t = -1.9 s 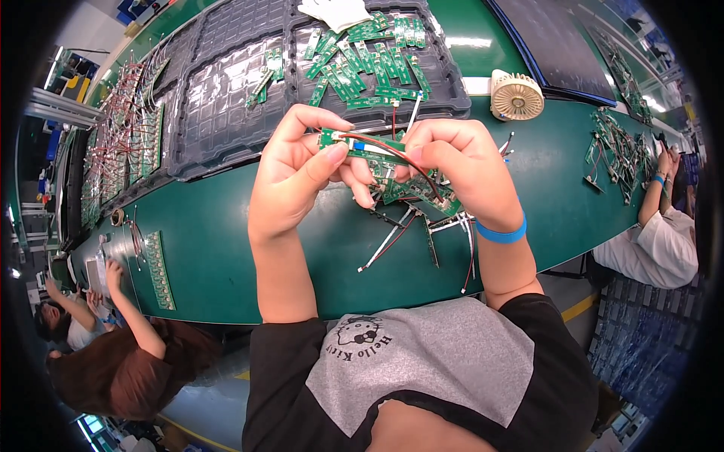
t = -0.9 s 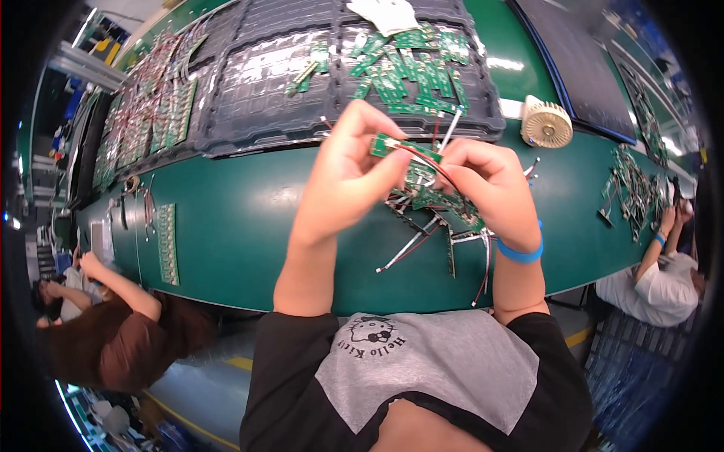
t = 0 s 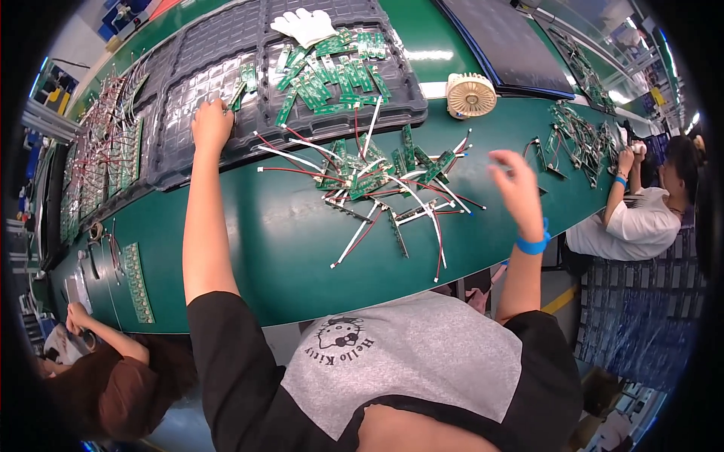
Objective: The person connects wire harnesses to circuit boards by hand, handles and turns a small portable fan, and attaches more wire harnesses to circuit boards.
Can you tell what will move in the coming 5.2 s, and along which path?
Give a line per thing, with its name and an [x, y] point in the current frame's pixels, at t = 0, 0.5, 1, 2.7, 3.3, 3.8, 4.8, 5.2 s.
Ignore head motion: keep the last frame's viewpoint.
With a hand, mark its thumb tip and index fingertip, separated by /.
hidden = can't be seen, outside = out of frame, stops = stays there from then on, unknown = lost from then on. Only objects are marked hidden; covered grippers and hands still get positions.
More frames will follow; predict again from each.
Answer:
narrow green circuit board: [235, 96] [190, 97] [263, 131] [339, 109] [304, 89] [310, 111] stops
wire harness with small board and white ribbon: hidden hidden [355, 131] [362, 140] [367, 154] [371, 149] [359, 150] [361, 152]
left hand: [226, 112]/[219, 108] [205, 92]/[207, 94] [272, 121]/[274, 111] [345, 139]/[342, 107] [311, 117]/[313, 94] [321, 127]/[312, 101] [293, 119]/[298, 107] unknown
right hand: [494, 171]/[496, 154] [412, 147]/[401, 147] [391, 99]/[360, 104] [360, 117]/[355, 132] [396, 132]/[411, 145] [375, 100]/[364, 99] [349, 128]/[345, 141] [351, 127]/[345, 138]

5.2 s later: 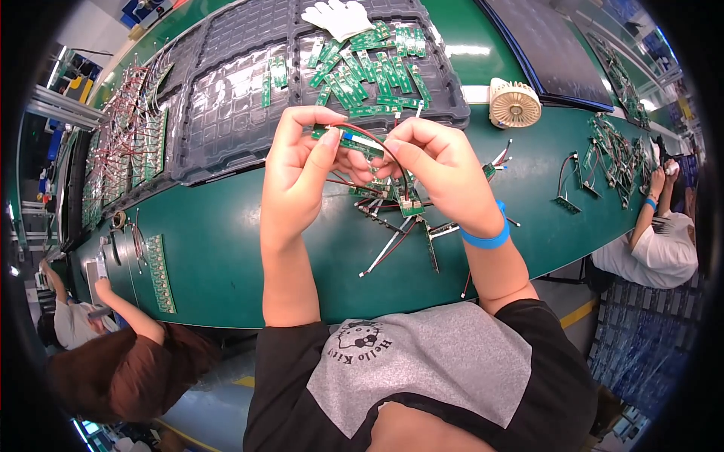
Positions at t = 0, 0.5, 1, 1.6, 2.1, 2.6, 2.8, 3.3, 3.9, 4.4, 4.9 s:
narrow green circuit board: [349, 142] [352, 145] [351, 146] [349, 147] [352, 147] [347, 149] [348, 148] [346, 144] [357, 140] [363, 142] [366, 142]
wire harness with small board and white ribbon: [402, 172] [405, 174] [406, 176] [407, 176] [406, 175] [402, 177] [403, 177] [387, 160] [402, 177] [408, 178] [410, 177]

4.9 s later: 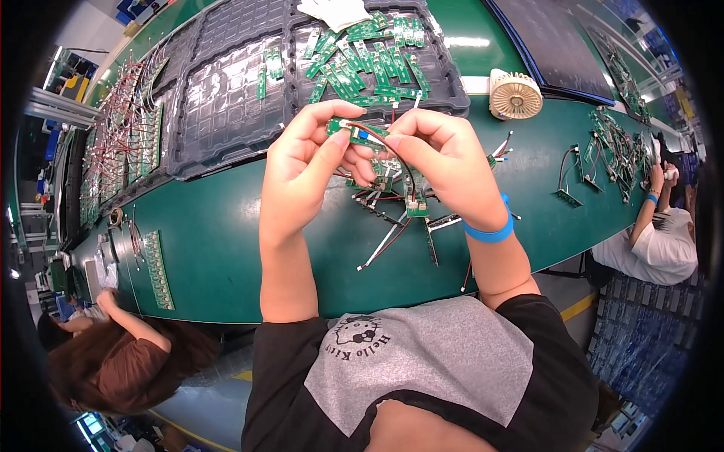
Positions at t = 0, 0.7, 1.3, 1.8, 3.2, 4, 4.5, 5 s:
narrow green circuit board: [361, 133] [363, 139] [363, 167] [544, 179] [588, 227] stops
wire harness with small board and white ribbon: [407, 169] [405, 173] [415, 196] [552, 207] [584, 203] stops
narrow green circuit board: [261, 82] [261, 82] [261, 82] [274, 74] [188, 145] [347, 101] [317, 87] [310, 108]
wire harness with small board and white ribbon: hidden hidden hidden hidden [459, 211] [414, 129] [384, 99] [371, 141]
right hand: [391, 138]/[390, 152] [388, 143]/[391, 155] [398, 168]/[400, 178] [555, 191]/[558, 185] [457, 224]/[459, 210] [394, 90]/[378, 90] [409, 99]/[415, 42] [358, 165]/[345, 110]

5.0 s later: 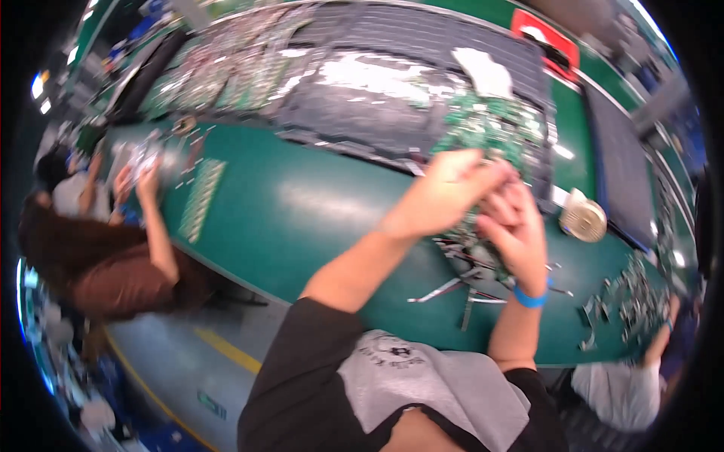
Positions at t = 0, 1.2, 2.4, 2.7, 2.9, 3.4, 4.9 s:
narrow green circuit board: [489, 164] [504, 179] [514, 195] [505, 187] [502, 179] [494, 168] hidden
wire harness with small board and white ribbon: [500, 209] [515, 202] [518, 212] [508, 209] [515, 208] [514, 211] [506, 215]
left hand: [503, 170]/[512, 184] [497, 194]/[506, 179] [499, 212]/[511, 185] [491, 197]/[508, 170] [486, 188]/[505, 162] [486, 183]/[492, 157] [497, 201]/[502, 193]
right hand: [482, 221]/[493, 175] [516, 203]/[505, 199] [515, 201]/[506, 210] [500, 205]/[497, 212] [506, 214]/[500, 204] [522, 201]/[507, 188] [506, 206]/[502, 200]

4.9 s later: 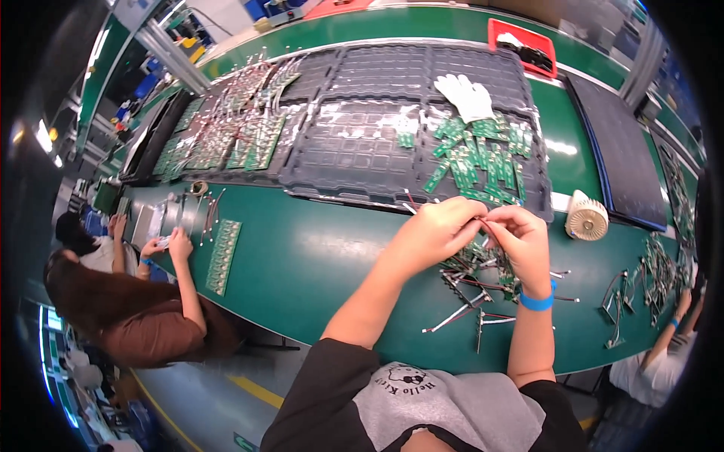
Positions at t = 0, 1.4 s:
left hand: [477, 221]/[481, 212] [461, 203]/[469, 194]

